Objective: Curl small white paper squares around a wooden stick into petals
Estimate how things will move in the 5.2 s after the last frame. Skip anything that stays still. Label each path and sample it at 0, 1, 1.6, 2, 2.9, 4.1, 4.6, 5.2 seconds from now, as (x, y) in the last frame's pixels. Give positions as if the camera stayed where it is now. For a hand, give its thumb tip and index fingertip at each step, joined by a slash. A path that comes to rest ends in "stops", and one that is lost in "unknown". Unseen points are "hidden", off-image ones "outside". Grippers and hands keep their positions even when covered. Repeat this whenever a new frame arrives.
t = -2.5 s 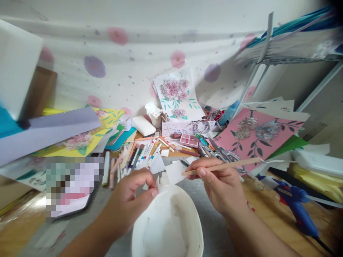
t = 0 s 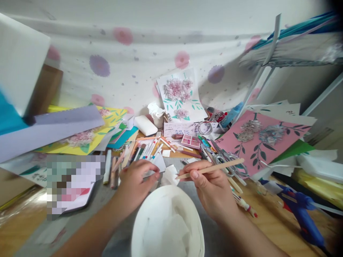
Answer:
flat wooden stick: (212, 168) (207, 174) (215, 192) (218, 168) (212, 184) (217, 182) (226, 162) (218, 170)
layered white paper square: (171, 176) (165, 186) (164, 188) (174, 170) (167, 188) (167, 184) (184, 169) (174, 184)
left hand: (157, 173)/(157, 178) (164, 188)/(162, 195) (162, 188)/(159, 192) (156, 173)/(152, 183) (161, 187)/(162, 195) (159, 183)/(159, 192) (150, 173)/(149, 183) (163, 194)/(166, 187)
right hand: (192, 172)/(190, 172) (191, 178)/(186, 179) (184, 192)/(177, 187) (196, 168)/(193, 168) (189, 188)/(185, 183) (188, 181)/(184, 177) (207, 158)/(207, 159) (200, 172)/(198, 171)

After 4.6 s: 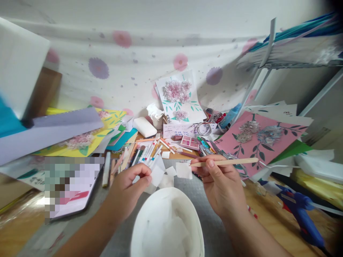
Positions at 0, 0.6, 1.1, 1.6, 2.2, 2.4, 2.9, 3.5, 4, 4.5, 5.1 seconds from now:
flat wooden stick: (225, 163) (217, 171) (216, 187) (220, 188) (218, 192) (219, 193) (217, 194) (221, 192) (221, 196) stops
layered white paper square: (183, 171) (173, 186) (163, 198) (164, 193) (160, 193) (160, 193) (160, 191) (162, 194) (161, 191) (162, 192) (161, 195)
left hand: (149, 175)/(148, 185) (162, 196)/(166, 189) (161, 191)/(164, 199) (163, 194)/(165, 199) (162, 188)/(162, 195) (164, 189)/(163, 197) (164, 189)/(162, 193) (165, 192)/(166, 202) (162, 190)/(164, 197) (164, 192)/(164, 202) (165, 193)/(163, 204)
right hand: (206, 159)/(206, 160) (199, 173)/(197, 172) (193, 194)/(189, 187) (190, 192)/(186, 185) (192, 196)/(187, 191) (191, 198)/(186, 192) (188, 200)/(182, 194) (193, 197)/(187, 192) (190, 201)/(184, 195) stops

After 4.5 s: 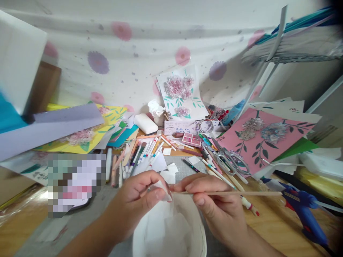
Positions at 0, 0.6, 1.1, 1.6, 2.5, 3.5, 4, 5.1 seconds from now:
flat wooden stick: (227, 193) (226, 195) (226, 194) (225, 194) (228, 194) (225, 167) (216, 173) (225, 212)
layered white paper square: (163, 189) (163, 191) (163, 191) (163, 190) (165, 186) (177, 171) (169, 192) (161, 195)
left hand: (166, 189)/(166, 199) (167, 190)/(165, 201) (166, 191)/(165, 201) (165, 189)/(165, 197) (154, 188)/(156, 196) (153, 182)/(150, 195) (153, 187)/(140, 202) (170, 200)/(166, 198)
right hand: (195, 199)/(190, 194) (193, 201)/(188, 194) (193, 200)/(187, 196) (188, 200)/(185, 193) (191, 193)/(183, 189) (202, 167)/(198, 167) (197, 181)/(191, 180) (187, 212)/(176, 210)

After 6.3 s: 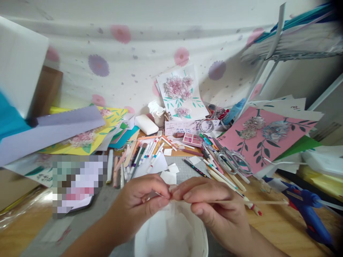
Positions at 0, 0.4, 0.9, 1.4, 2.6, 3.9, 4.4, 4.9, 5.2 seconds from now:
flat wooden stick: (230, 202) (230, 200) (230, 199) (230, 199) (236, 209) (228, 207) (227, 173) (222, 197) (226, 174)
layered white paper square: (165, 198) (164, 197) (164, 196) (164, 196) (165, 194) (168, 192) (169, 181) (167, 191) (171, 183)
left hand: (167, 198)/(170, 208) (165, 197)/(167, 209) (166, 196)/(167, 207) (165, 195)/(167, 204) (166, 195)/(165, 199) (162, 194)/(165, 202) (156, 188)/(158, 199) (161, 191)/(164, 203) (157, 189)/(158, 200)
right hand: (195, 211)/(188, 201) (196, 210)/(190, 201) (194, 208)/(190, 201) (193, 208)/(186, 200) (190, 211)/(183, 203) (184, 202)/(175, 199) (201, 178)/(196, 174) (187, 199)/(181, 194) (199, 176)/(194, 175)

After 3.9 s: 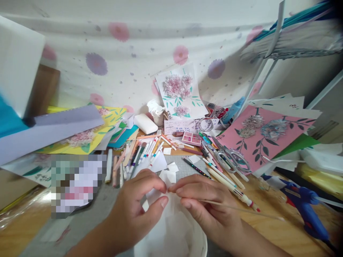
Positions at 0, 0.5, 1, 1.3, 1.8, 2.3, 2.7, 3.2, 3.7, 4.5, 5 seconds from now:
flat wooden stick: (226, 206) (226, 171) (221, 195) (225, 172) (222, 173) (219, 184) (226, 193) (223, 192) (224, 190) (224, 193) (224, 193)
layered white paper square: (167, 191) (168, 180) (166, 190) (170, 182) (186, 205) (167, 191) (167, 195) (167, 199) (168, 200) (167, 197) (167, 196)
left hand: (161, 193)/(164, 201) (155, 187)/(157, 198) (160, 190)/(164, 202) (156, 188)/(157, 199) (155, 200)/(157, 213) (164, 190)/(168, 174) (166, 194)/(169, 198) (169, 197)/(165, 199) (168, 197)/(165, 197) stops
right hand: (183, 201)/(174, 197) (200, 176)/(195, 173) (186, 198)/(180, 193) (198, 175)/(193, 174) (206, 184)/(201, 185) (197, 192)/(191, 186) (193, 201)/(189, 192) (189, 201)/(186, 193) (192, 203)/(189, 196) (190, 203)/(187, 197) (189, 201)/(186, 195)

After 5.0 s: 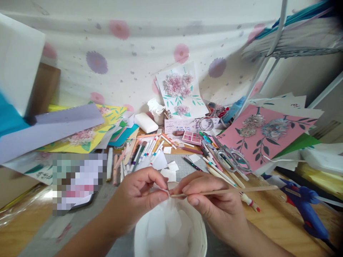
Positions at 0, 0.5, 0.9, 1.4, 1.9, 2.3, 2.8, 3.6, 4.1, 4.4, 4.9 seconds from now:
flat wooden stick: (224, 191) (221, 185) (225, 171) (217, 180) (184, 166) (198, 158) (195, 162) (211, 170) (215, 174) (215, 174) (212, 177)
layered white paper square: (167, 194) (169, 190) (170, 187) (177, 215) hidden hidden hidden hidden hidden hidden hidden
layered white paper square: (168, 175) (168, 175) (168, 175) (168, 175) (165, 175) (172, 171) (172, 171) (167, 179) (168, 189) (168, 190) (169, 192)
left hand: (168, 193)/(164, 193) (165, 195)/(163, 202) (156, 185)/(154, 195) (158, 206)/(160, 218) (148, 164)/(147, 178) (154, 168)/(157, 171) (163, 176)/(168, 176) (162, 179)/(168, 183) (164, 184)/(165, 189) (164, 183)/(164, 188) (163, 190)/(165, 196)
right hand: (189, 199)/(186, 193) (190, 192)/(186, 187) (203, 177)/(201, 175) (199, 197)/(195, 196) (170, 176)/(171, 177) (181, 162)/(180, 165) (179, 164)/(181, 166) (188, 177)/(185, 174) (194, 184)/(192, 180) (195, 182)/(193, 180) (192, 186)/(190, 181)

